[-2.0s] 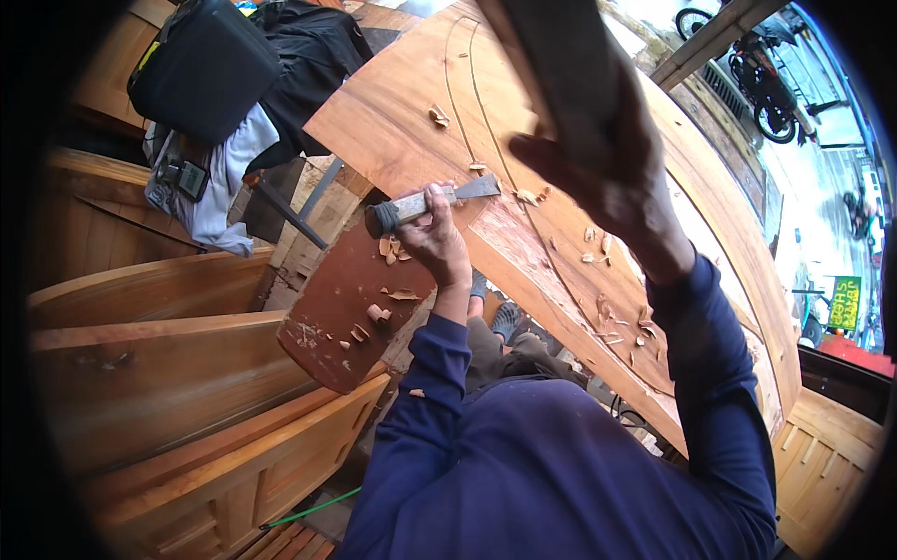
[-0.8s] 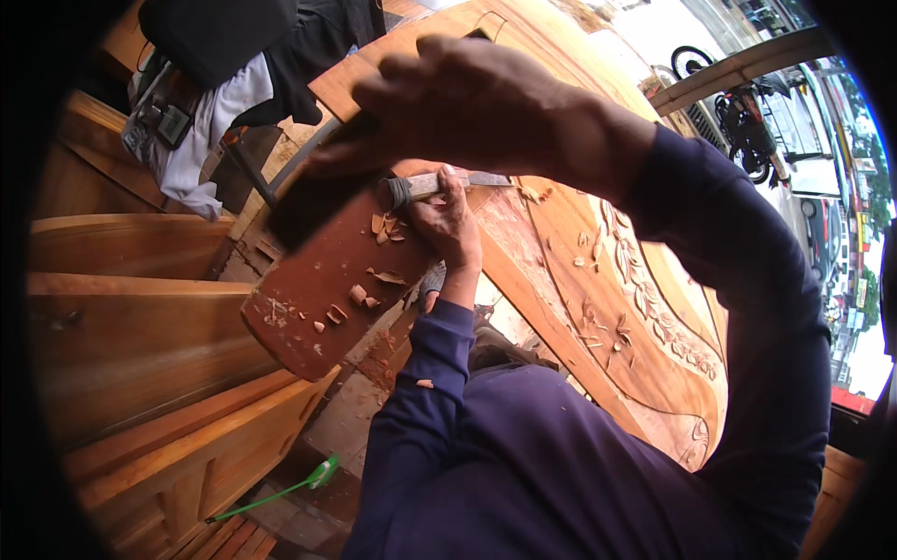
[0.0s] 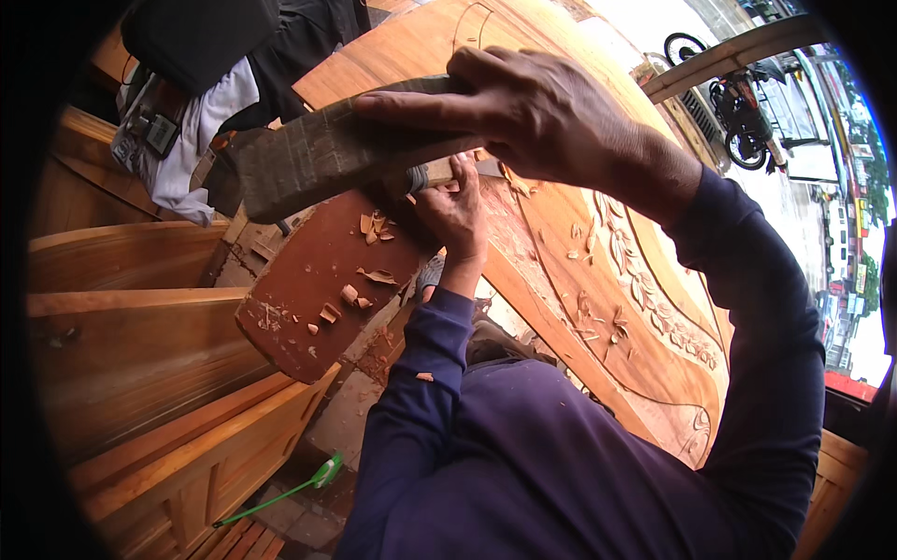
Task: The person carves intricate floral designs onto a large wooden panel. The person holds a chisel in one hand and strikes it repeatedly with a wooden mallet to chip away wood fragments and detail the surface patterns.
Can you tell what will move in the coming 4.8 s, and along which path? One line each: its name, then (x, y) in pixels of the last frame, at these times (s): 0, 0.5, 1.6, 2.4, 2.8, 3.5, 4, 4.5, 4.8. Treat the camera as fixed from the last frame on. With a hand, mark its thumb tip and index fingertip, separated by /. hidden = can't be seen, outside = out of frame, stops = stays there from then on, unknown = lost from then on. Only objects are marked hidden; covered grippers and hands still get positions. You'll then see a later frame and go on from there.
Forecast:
wood-handled flat chisel: (448, 169) (455, 174) (418, 191) (441, 185) (442, 186) (429, 187) (439, 185) (444, 186) (421, 212)
dark wooden block mallet: (357, 143) (411, 142) (273, 135) (375, 167) (368, 175) (326, 176) (379, 173) (331, 171) (368, 115)
left hand: (462, 153)/(450, 159) (477, 165)/(462, 165) (417, 178)/(406, 184) (429, 177)/(401, 178) (429, 182)/(401, 184) (438, 177)/(422, 186) (444, 174)/(423, 178) (448, 180)/(437, 183) (418, 198)/(399, 200)
right hand: (470, 120)/(371, 117) (480, 105)/(393, 129) (379, 122)/(285, 115) (395, 138)/(331, 155) (404, 143)/(340, 170) (386, 148)/(304, 169) (418, 139)/(357, 157) (422, 119)/(334, 149) (494, 92)/(378, 60)

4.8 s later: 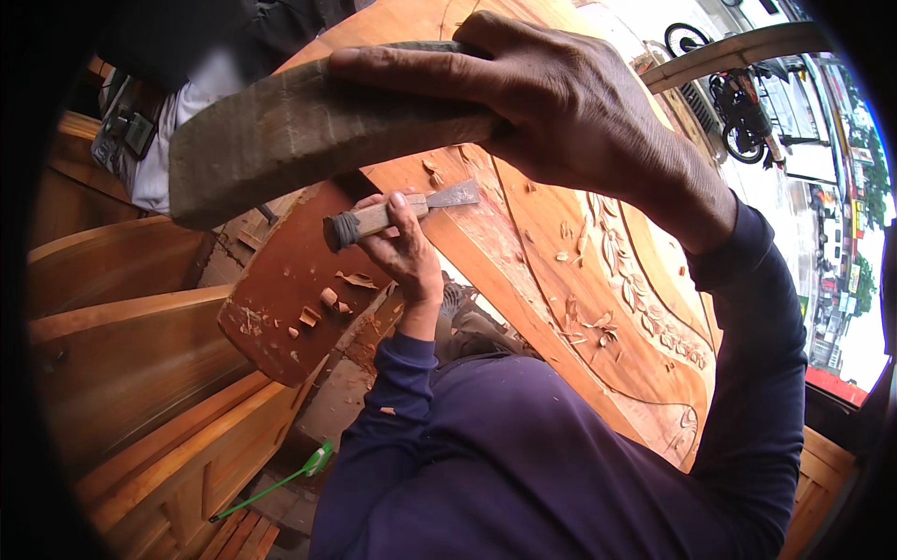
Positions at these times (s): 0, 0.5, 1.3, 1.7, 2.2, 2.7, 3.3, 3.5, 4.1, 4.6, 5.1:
wood-handled flat chisel: (404, 211) (434, 192) (418, 193) (420, 195) (419, 204) (427, 243) (453, 105) (444, 136) (440, 86) (550, 92) (554, 100)
dark wooden block mallet: (329, 123) (367, 167) (303, 151) (285, 158) (368, 194) (457, 94) (630, 299) (641, 310) (641, 311) (644, 308) (717, 169)
left hand: (400, 197)/(381, 198) (438, 177)/(420, 178) (422, 179)/(406, 184) (425, 184)/(404, 187) (436, 194)/(421, 186) (421, 232)/(404, 205) (490, 113)/(472, 106) (459, 141)/(444, 122) (456, 41)/(463, 62) (597, 68)/(585, 91) (599, 90)/(587, 107)
right hand: (484, 90)/(338, 56) (416, 115)/(344, 155) (399, 100)/(293, 111) (371, 123)/(284, 153) (412, 147)/(331, 181) (542, 139)/(502, 72) (590, 326)/(617, 307) (598, 330)/(615, 322) (602, 326)/(621, 323) (607, 320)/(629, 317) (665, 178)/(682, 158)

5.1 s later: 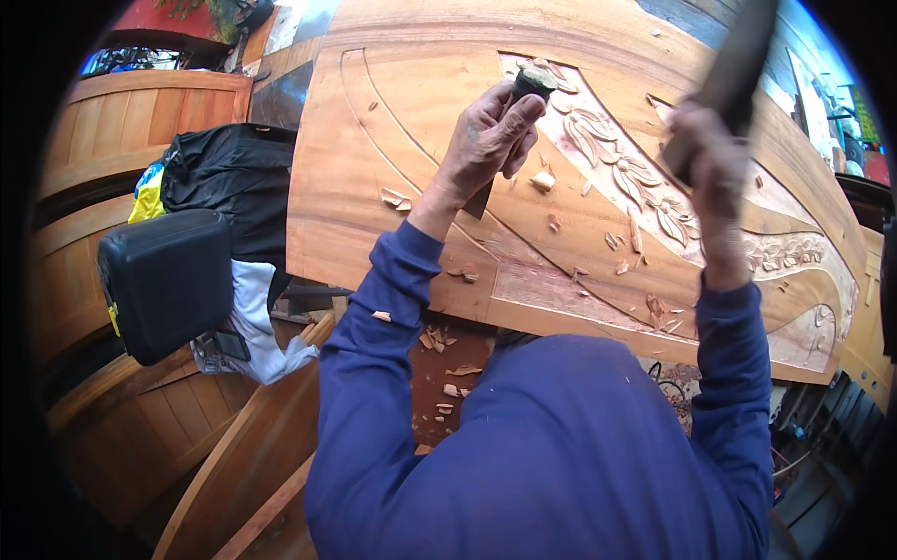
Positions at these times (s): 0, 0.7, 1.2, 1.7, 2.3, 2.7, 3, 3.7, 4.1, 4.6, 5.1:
wood-handled flat chisel: (502, 143) (477, 140) (378, 281) (390, 270) (397, 273) (397, 276) (402, 270) hidden hidden (402, 281) (417, 258)
dark wooden block mallet: (729, 77) (690, 74) (693, 151) (422, 136) (256, 373) (305, 347) (339, 335) (249, 492) (243, 486) (275, 460) (343, 336)
left hand: (533, 98)/(541, 110) (480, 92)/(502, 96) (351, 288)/(328, 283) (379, 264)/(350, 271) (378, 270)/(374, 269) (381, 274)/(384, 262) (399, 263)/(388, 261) (418, 242)/(394, 264) (414, 253)/(390, 264) (413, 251)/(387, 271) (420, 242)/(406, 247)
right hand: (677, 131)/(682, 85) (664, 118)/(683, 69) (657, 221)/(689, 165) (394, 238)/(359, 70) (256, 337)/(244, 381) (296, 318)/(291, 355) (336, 297)/(327, 329) (255, 438)/(238, 497) (246, 434)/(232, 488) (282, 399)/(247, 466) (357, 294)/(336, 333)

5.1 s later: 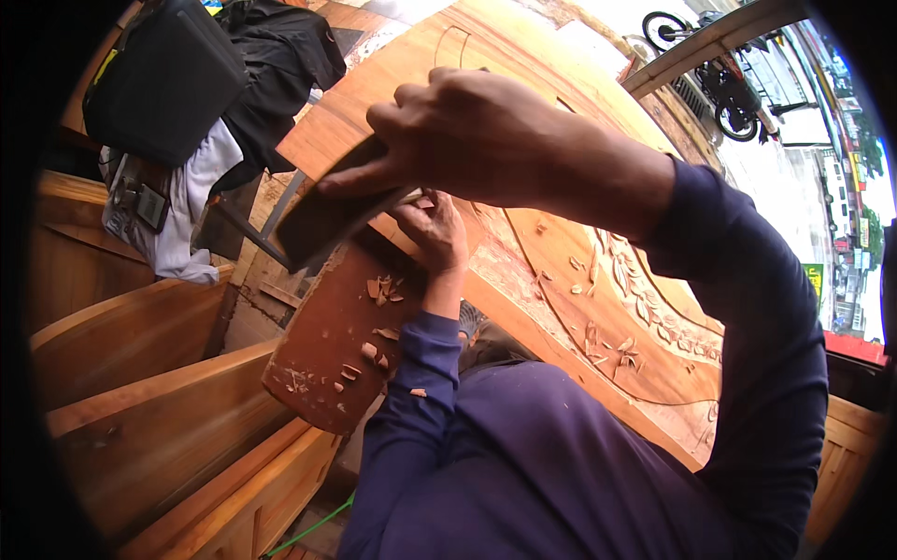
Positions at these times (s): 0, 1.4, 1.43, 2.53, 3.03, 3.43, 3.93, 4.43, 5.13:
wood-handled flat chisel: (418, 196) (417, 220) (417, 219) (434, 201) (424, 231) (414, 191) (399, 202) (396, 206) (415, 196)
dark wooden block mallet: (357, 189) (162, 199) (165, 223) (324, 190) (317, 133) (256, 63) (268, 211) (213, 192) (303, 188)
left hand: (433, 182)/(412, 183) (429, 200)/(411, 206) (424, 201)/(405, 208) (439, 192)/(420, 192) (422, 217)/(410, 213) (416, 182)/(401, 182) (416, 191)/(399, 190) (429, 183)/(408, 180) (430, 184)/(415, 189)
right hand: (412, 154)/(349, 184) (256, 149)/(101, 210) (281, 167)/(157, 218) (404, 146)/(315, 191) (464, 119)/(345, 100) (372, 107)/(220, 100) (358, 164)/(257, 182) (384, 127)/(241, 160) (400, 147)/(308, 185)

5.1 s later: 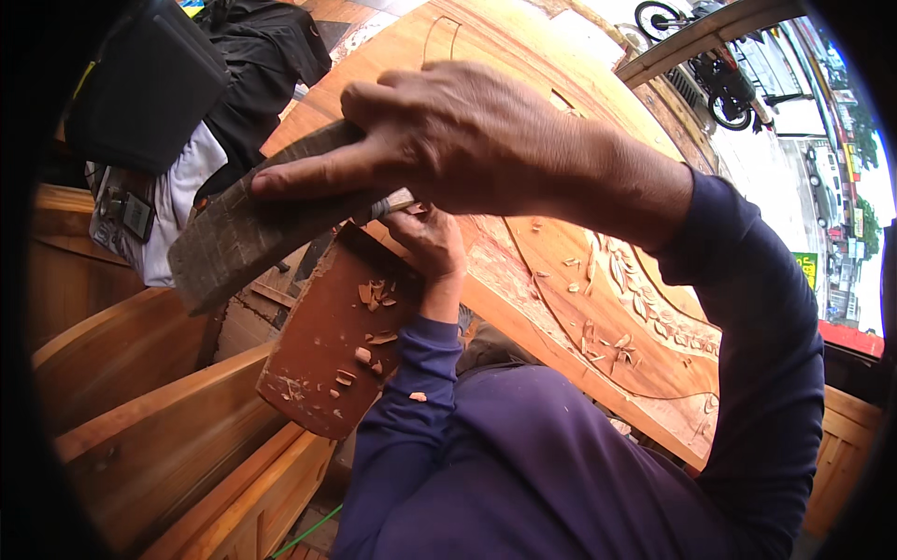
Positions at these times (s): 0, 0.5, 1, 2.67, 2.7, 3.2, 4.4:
wood-handled flat chisel: (406, 199) (532, 271) (466, 166) (465, 166) (468, 166) (482, 183) (394, 168)
dark wooden block mallet: (287, 203) (582, 136) (633, 290) stops
left hand: (422, 186)/(407, 191) (554, 265)/(541, 239) (486, 176)/(481, 148) (464, 174)/(475, 137) (467, 175)/(477, 140) (495, 194)/(507, 161) (453, 154)/(437, 119)
right hand: (389, 154)/(292, 200) (579, 208)/(601, 141) (622, 334)/(654, 302) (622, 330)/(656, 319) stops

